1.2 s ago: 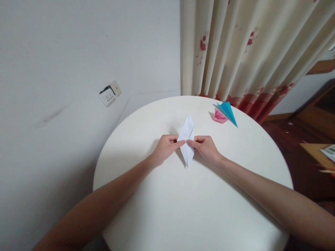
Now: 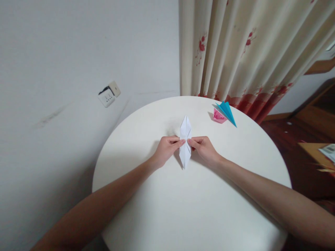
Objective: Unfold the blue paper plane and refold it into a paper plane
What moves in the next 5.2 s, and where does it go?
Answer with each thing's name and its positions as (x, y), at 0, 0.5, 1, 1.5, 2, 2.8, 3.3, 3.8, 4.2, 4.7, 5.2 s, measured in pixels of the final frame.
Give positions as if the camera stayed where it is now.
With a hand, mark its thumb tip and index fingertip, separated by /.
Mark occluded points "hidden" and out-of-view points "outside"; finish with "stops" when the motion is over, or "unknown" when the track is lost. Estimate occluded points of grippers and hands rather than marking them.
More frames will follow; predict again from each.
white folded origami paper: (185, 142) (184, 147) (185, 148) (186, 147) (181, 154) (187, 140) (186, 140) (185, 140) (186, 137) stops
left hand: (187, 141)/(186, 146) (186, 142)/(187, 148) (187, 140)/(187, 147) (183, 136)/(184, 145) (180, 133)/(182, 136) (187, 142)/(187, 145) (185, 140)/(186, 142) (185, 140)/(180, 138) (183, 141)/(182, 142) (183, 144)/(184, 143) (183, 144)/(183, 145)
right hand: (186, 140)/(189, 151) (184, 144)/(183, 153) (182, 149)/(183, 154) (183, 149)/(183, 152) (180, 157)/(182, 162) unknown

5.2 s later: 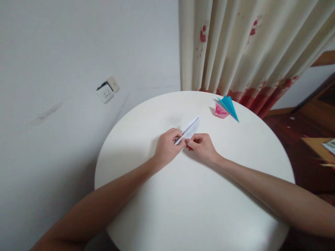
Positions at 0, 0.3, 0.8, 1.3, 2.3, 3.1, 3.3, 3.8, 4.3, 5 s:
left hand: (183, 139)/(184, 140) (184, 138)/(188, 137) (189, 138)/(192, 140) (181, 131)/(187, 132) (186, 135)/(182, 132) (187, 139)/(186, 138) (186, 139)/(187, 140) (188, 136)/(190, 138) (185, 136)/(185, 136) (189, 140)/(187, 142)
right hand: (185, 140)/(188, 148) (184, 138)/(188, 146) (188, 134)/(190, 143) (193, 129)/(191, 129) (187, 137)/(189, 145) (187, 137)/(188, 145) (187, 134)/(187, 145) (188, 132)/(188, 143) (188, 137)/(188, 144) (187, 136)/(192, 145)

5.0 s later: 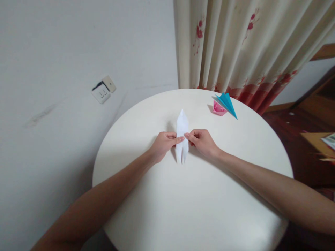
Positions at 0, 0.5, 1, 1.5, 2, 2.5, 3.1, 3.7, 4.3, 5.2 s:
white folded origami paper: (182, 136) (179, 133) (166, 125) (177, 131) (162, 121) (186, 143) (186, 151) (180, 161) (182, 123) (182, 139)
left hand: (186, 139)/(185, 140) (185, 136)/(185, 140) (173, 125)/(173, 127) (183, 133)/(183, 137) (169, 122)/(170, 124) (191, 145)/(188, 153) (189, 154)/(182, 161) (185, 165)/(175, 167) (182, 131)/(182, 127) (185, 135)/(184, 141)
right hand: (184, 134)/(190, 143) (181, 139)/(189, 149) (180, 143)/(185, 153) (177, 144)/(179, 152) (178, 148)/(180, 154) (184, 137)/(184, 141) (203, 113)/(200, 120) (192, 155)/(194, 157) (192, 126)/(191, 130) (183, 135)/(190, 145)

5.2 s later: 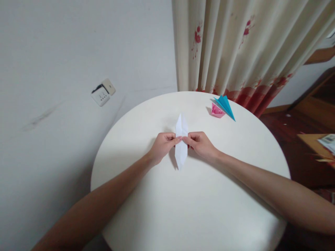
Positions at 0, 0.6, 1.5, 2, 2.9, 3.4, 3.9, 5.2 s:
white folded origami paper: (181, 142) (181, 143) (185, 147) (181, 147) (182, 143) (186, 141) (184, 149) (176, 155)
left hand: (184, 137)/(183, 143) (184, 136)/(182, 142) (187, 142)/(184, 146) (187, 140)/(184, 145) (189, 144)/(189, 146) (188, 141)/(189, 145) (182, 136)/(181, 137) (189, 142)/(189, 146)
right hand: (182, 137)/(189, 147) (183, 138)/(190, 146) (185, 134)/(191, 140) (183, 136)/(191, 146) (183, 135)/(189, 142) (186, 133)/(194, 141) (179, 144)/(184, 149) (189, 132)/(191, 133)

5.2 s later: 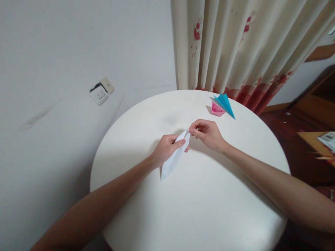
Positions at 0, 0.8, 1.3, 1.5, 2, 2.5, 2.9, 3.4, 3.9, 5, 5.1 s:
left hand: (188, 141)/(189, 144) (187, 140)/(187, 145) (186, 138)/(184, 146) (186, 138)/(184, 146) (187, 141)/(187, 145) (185, 137)/(186, 141) (180, 132)/(181, 132) (178, 131)/(180, 132) (181, 134)/(183, 139) (184, 136)/(185, 141) (184, 136)/(184, 141)
right hand: (189, 131)/(190, 132) (188, 135)/(188, 137) (186, 134)/(187, 135) (185, 135)/(185, 136) (186, 135)/(188, 139) (190, 124)/(187, 137) (175, 152)/(186, 158) (176, 152)/(186, 157) (188, 133)/(185, 131) (191, 128)/(189, 131) (190, 129)/(188, 132)

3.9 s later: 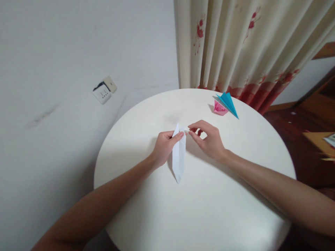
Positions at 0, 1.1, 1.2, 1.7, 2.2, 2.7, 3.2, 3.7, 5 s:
right hand: (191, 132)/(188, 130) (194, 127)/(191, 130) (193, 128)/(190, 131) (189, 132)/(188, 136) (193, 127)/(189, 134) (189, 132)/(187, 136) (188, 132)/(188, 136) (189, 131)/(186, 136) (192, 127)/(192, 139)

